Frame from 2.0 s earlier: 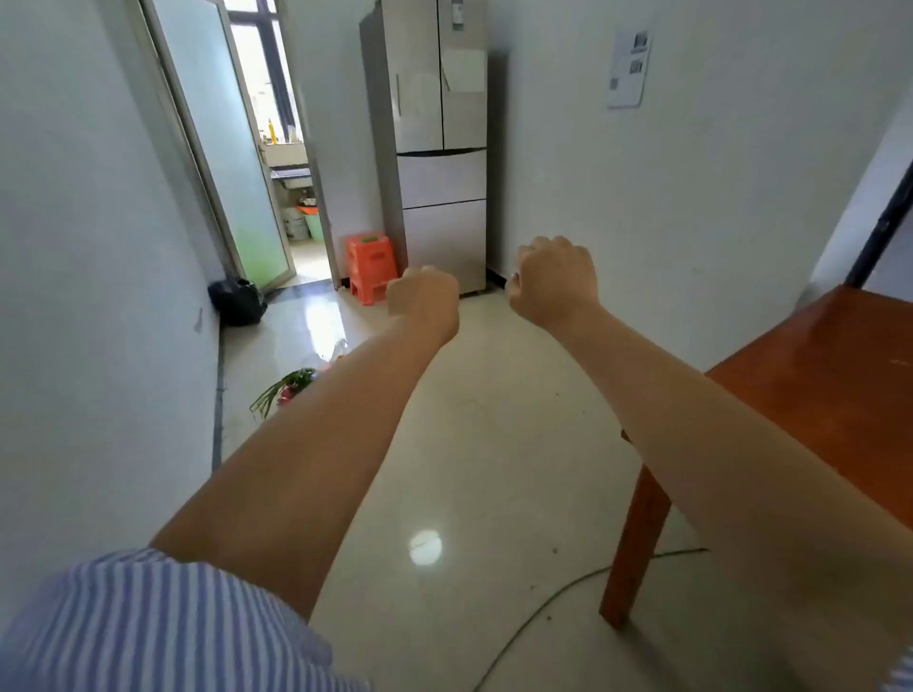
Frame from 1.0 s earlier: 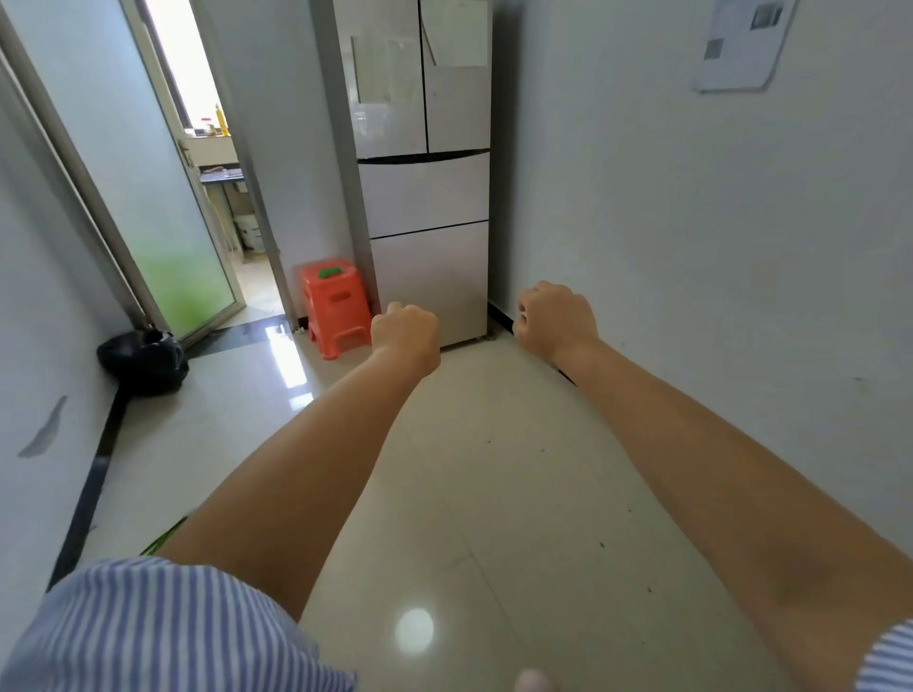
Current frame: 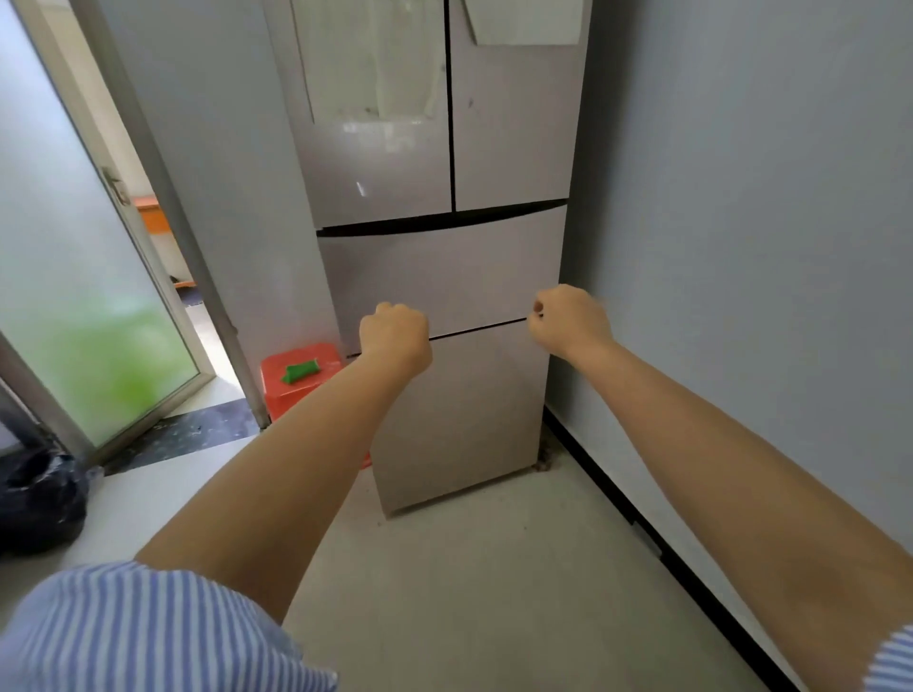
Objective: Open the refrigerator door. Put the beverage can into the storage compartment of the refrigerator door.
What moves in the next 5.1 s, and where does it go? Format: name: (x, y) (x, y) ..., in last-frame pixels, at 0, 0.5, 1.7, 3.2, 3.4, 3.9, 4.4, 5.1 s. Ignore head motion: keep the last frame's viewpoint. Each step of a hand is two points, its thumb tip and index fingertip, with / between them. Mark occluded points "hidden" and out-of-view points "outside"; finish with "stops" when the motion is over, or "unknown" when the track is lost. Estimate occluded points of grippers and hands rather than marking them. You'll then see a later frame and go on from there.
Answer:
left upper refrigerator door: (374, 107) (374, 107) (456, 110) (381, 50) (381, 50) hidden hidden hidden
right upper refrigerator door: (515, 103) (515, 103) (568, 113) (580, 124) hidden hidden hidden hidden
left hand: (404, 334)/(405, 330) (439, 226)/(435, 242) (411, 225)/(395, 247) (296, 224)/(272, 218) (219, 306)/(188, 307) outside outside outside
right hand: (543, 308)/(543, 312) (491, 215)/(491, 228) (556, 205)/(546, 215) (364, 183)/(348, 179) (270, 251)/(250, 247) outside outside outside

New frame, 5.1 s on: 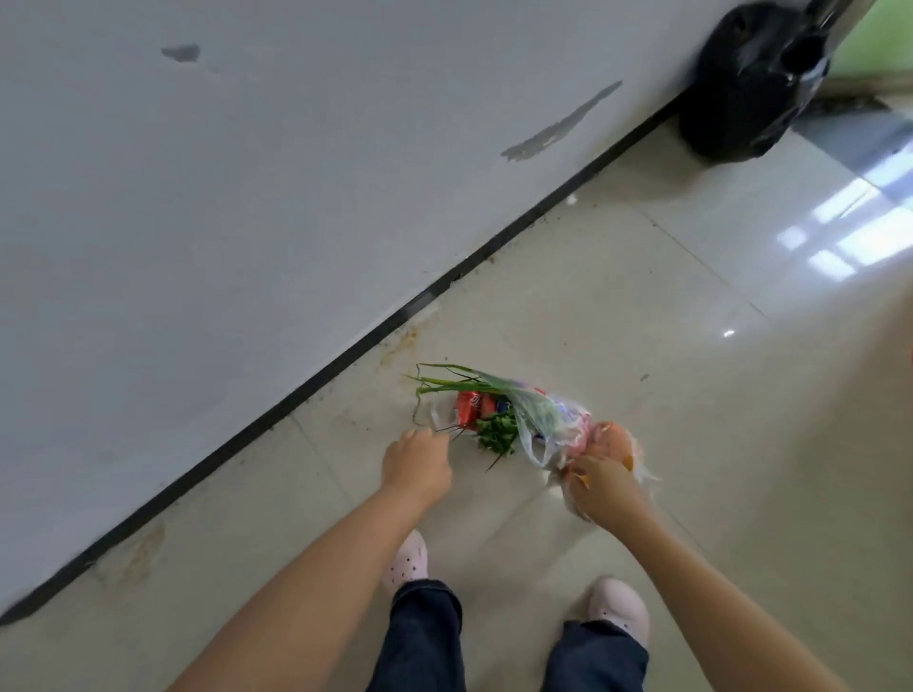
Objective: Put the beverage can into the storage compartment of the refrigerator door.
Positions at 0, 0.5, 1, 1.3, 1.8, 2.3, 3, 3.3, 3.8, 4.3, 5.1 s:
red Coca-Cola can: (465, 408) (465, 408) (468, 405) (464, 420) (449, 428) (438, 425) (439, 419) (445, 421) (493, 384) hidden hidden
blue Pepsi can: hidden (501, 412) (501, 412) (501, 412) (493, 405) (486, 410) (480, 433) (479, 438) (540, 389) hidden hidden
bunch of cilantro: (498, 432) (498, 432) (490, 448) (486, 457) (486, 457) (486, 457) (486, 457) (486, 457) (486, 457) hidden hidden
clear plastic bag with red print: (542, 422) (542, 422) (542, 422) (541, 425) (517, 429) (517, 429) (517, 429) (517, 429) (517, 429) (517, 429) hidden
left hand: (438, 449)/(435, 443) (436, 426)/(439, 422) (472, 408)/(453, 388) (474, 423)/(459, 389) (451, 442)/(446, 413) (443, 438)/(433, 411) (442, 433)/(437, 404) (446, 435)/(446, 409) (506, 409)/(496, 359) unknown
right hand: (573, 478)/(566, 480) (481, 438)/(478, 429) (489, 465)/(491, 458) (492, 419)/(503, 415) (475, 415)/(495, 416) (476, 418)/(493, 391) (466, 422)/(481, 393) (469, 437)/(475, 412) (527, 400)/(554, 360) unknown

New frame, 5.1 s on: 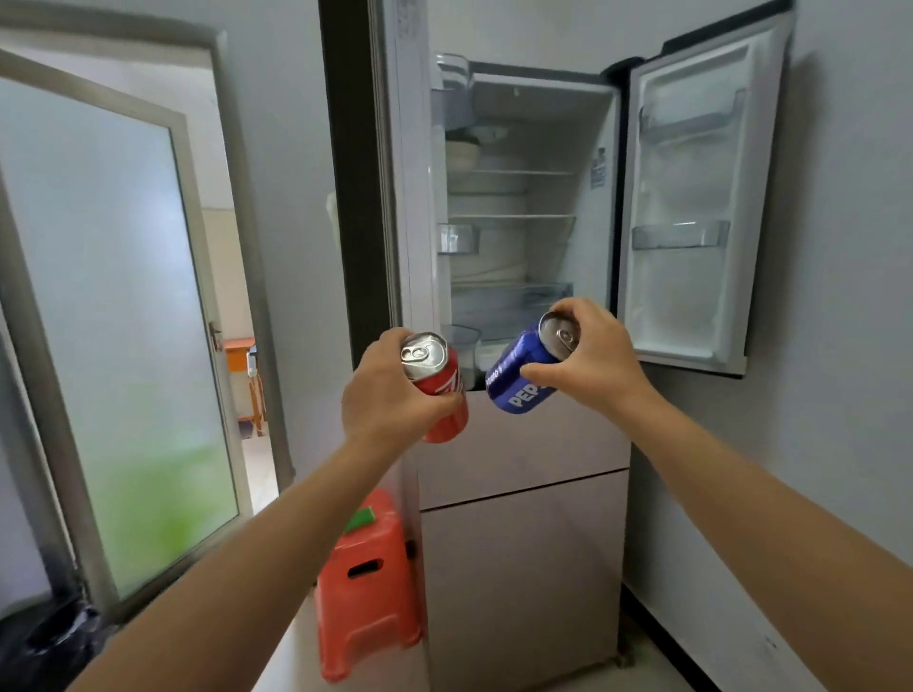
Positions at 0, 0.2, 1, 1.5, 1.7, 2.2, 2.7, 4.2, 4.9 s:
red Coca-Cola can: (435, 385) (465, 323) (455, 326) (438, 352) (443, 348) (449, 342) (449, 342) hidden hidden
blue Pepsi can: (531, 364) (528, 315) (469, 312) (448, 339) (445, 341) (475, 331) (475, 331) hidden hidden
left hand: (460, 394)/(416, 337) (487, 328)/(452, 282) (463, 308)/(433, 298) (439, 326)/(414, 322) (437, 328)/(420, 323) (462, 321)/(445, 319) (435, 459)/(400, 460) unknown
right hand: (524, 369)/(540, 316) (523, 315)/(536, 278) (466, 308)/(454, 290) (440, 322)/(423, 317) (435, 325)/(416, 307) (473, 317)/(454, 316) (452, 379)/(422, 383) unknown

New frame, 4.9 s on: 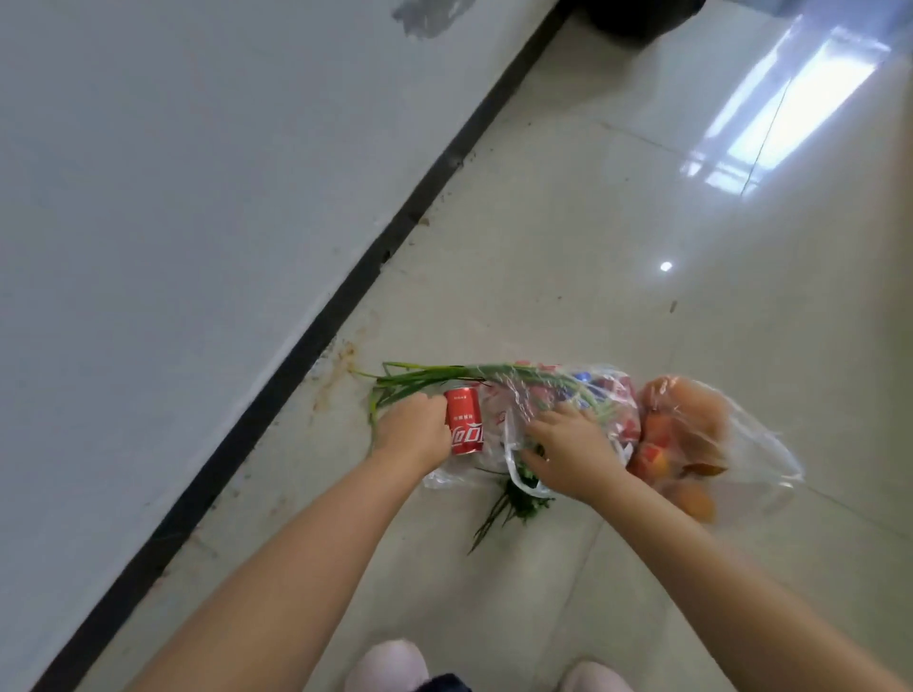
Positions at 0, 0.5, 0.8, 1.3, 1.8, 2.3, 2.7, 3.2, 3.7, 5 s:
red Coca-Cola can: (464, 419) (466, 416) (466, 415) (475, 410) (478, 404) (468, 440) (492, 406) hidden hidden hidden
red Coca-Cola can: (539, 404) (539, 404) (539, 404) (540, 411) (516, 429) (506, 445) (542, 401) hidden hidden hidden
clear plastic bag with red print: (549, 417) (557, 411) (556, 409) (568, 429) stops
left hand: (440, 417)/(433, 407) (490, 449)/(457, 390) (485, 447)/(463, 388) (484, 423)/(468, 388) (478, 424)/(480, 383) (471, 460)/(472, 419) (501, 431)/(492, 382) unknown
right hand: (518, 441)/(519, 430) (540, 425)/(549, 433) (535, 418)/(522, 406) (532, 418)/(555, 399) (506, 456)/(517, 400) (482, 469)/(500, 422) (525, 429)/(547, 377) unknown

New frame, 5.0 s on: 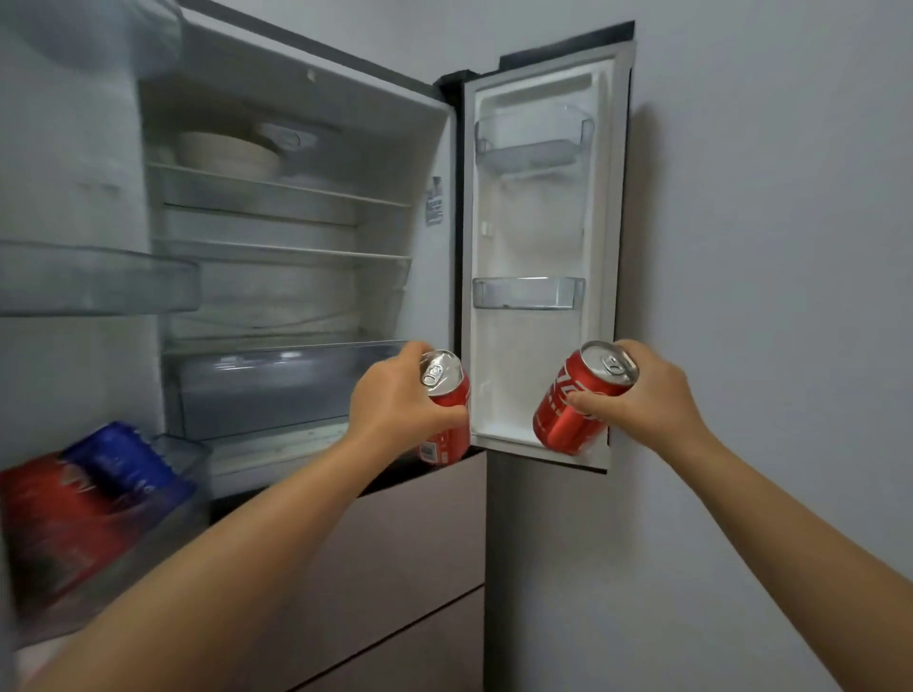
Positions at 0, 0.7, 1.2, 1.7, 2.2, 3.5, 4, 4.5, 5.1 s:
red Coca-Cola can: (444, 407) (508, 249) (499, 273) (498, 272) (508, 263) hidden hidden hidden hidden
red Coca-Cola can: (583, 397) (550, 240) (542, 280) (539, 278) (547, 269) hidden hidden hidden hidden
left hand: (466, 406)/(440, 355) (516, 228)/(488, 207) (520, 248)/(499, 251) (514, 250)/(500, 246) (411, 311)/(410, 303) unknown
right hand: (565, 398)/(585, 355) (540, 218)/(564, 187) (538, 235)/(551, 240) (542, 242)/(548, 246) (500, 272)/(501, 271) unknown

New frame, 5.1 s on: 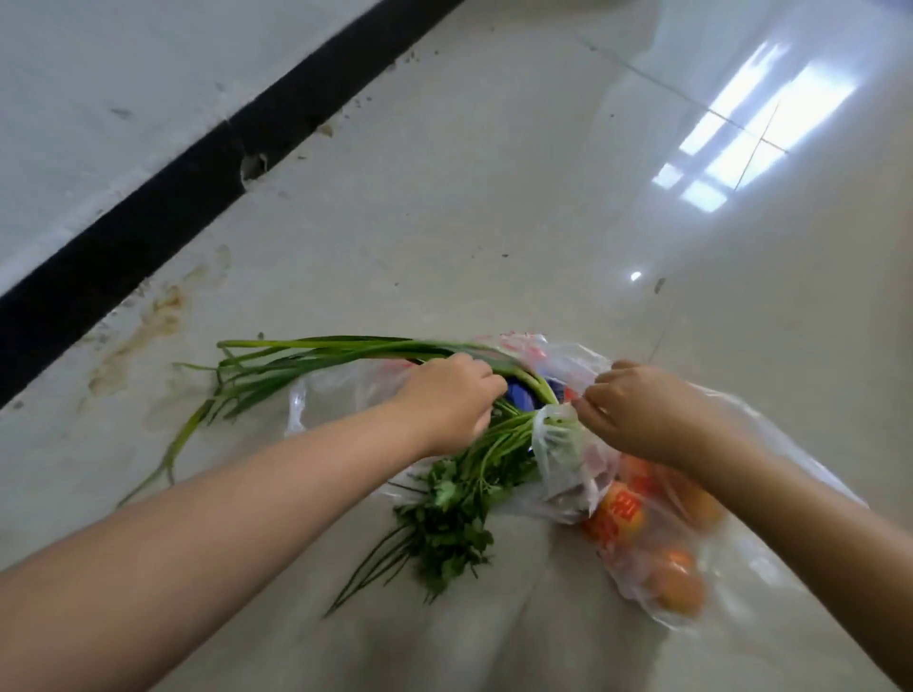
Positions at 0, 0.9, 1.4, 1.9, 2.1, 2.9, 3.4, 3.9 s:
blue Pepsi can: (525, 395) (525, 395) (525, 395) (525, 395) (526, 409) (505, 439) (463, 427) (457, 424)
red Coca-Cola can: (573, 412) (573, 412) (573, 412) (573, 412) (573, 412) (573, 412) (562, 423) (559, 423)
bunch of green onions: (342, 352) (284, 366) (240, 373) (246, 367) stops
bunch of cilantro: (454, 514) (380, 503) (361, 514) (403, 494) stops
clear plastic bag with red print: (559, 428) (547, 424) (504, 416) (529, 424) stops
left hand: (495, 395)/(503, 377) (456, 415)/(493, 400) (414, 398)/(423, 357) (475, 389)/(482, 381) (538, 400)/(521, 367) (510, 471)/(513, 395) (454, 490)/(447, 415) (464, 453)/(454, 376)
right hand: (558, 386)/(585, 416) (615, 436)/(634, 442) (572, 434)/(579, 441) (599, 454)/(589, 405) (591, 358)/(599, 342) (611, 459)/(602, 472) (570, 464)/(535, 448) (582, 440)/(546, 406)

